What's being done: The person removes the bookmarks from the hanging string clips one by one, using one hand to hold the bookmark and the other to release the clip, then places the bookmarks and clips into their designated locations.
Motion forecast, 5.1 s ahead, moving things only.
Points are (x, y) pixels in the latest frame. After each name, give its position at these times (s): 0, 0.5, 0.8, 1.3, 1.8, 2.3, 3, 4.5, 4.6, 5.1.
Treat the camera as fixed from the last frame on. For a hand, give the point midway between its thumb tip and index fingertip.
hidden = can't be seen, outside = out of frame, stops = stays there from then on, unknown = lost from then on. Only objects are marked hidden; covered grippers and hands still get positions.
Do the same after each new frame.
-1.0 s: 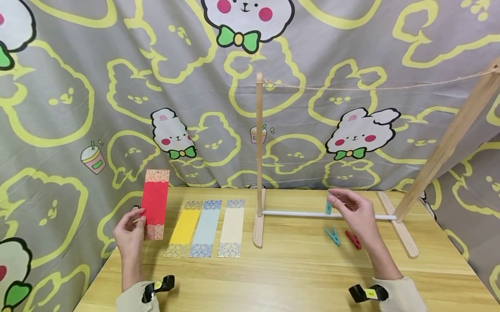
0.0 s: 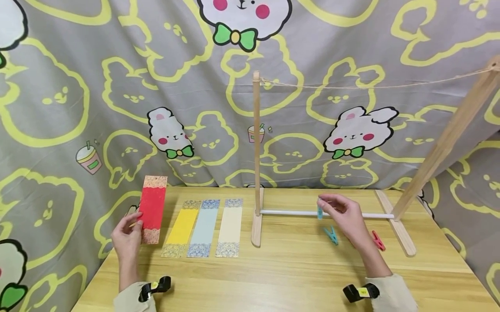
red bookmark: (152, 209) (153, 212) (154, 215) (156, 220) (157, 221) (159, 222) (160, 223) (162, 225) stops
teal clothespin: (320, 211) (317, 215) (315, 217) (314, 221) (314, 224) (314, 227) (313, 230) stops
left hand: (138, 219) (137, 223) (138, 226) (139, 229) (141, 230) (142, 231) (143, 232) (149, 234) stops
right hand: (322, 201) (318, 205) (316, 206) (314, 211) (312, 215) (310, 217) (309, 221) (308, 226) stops

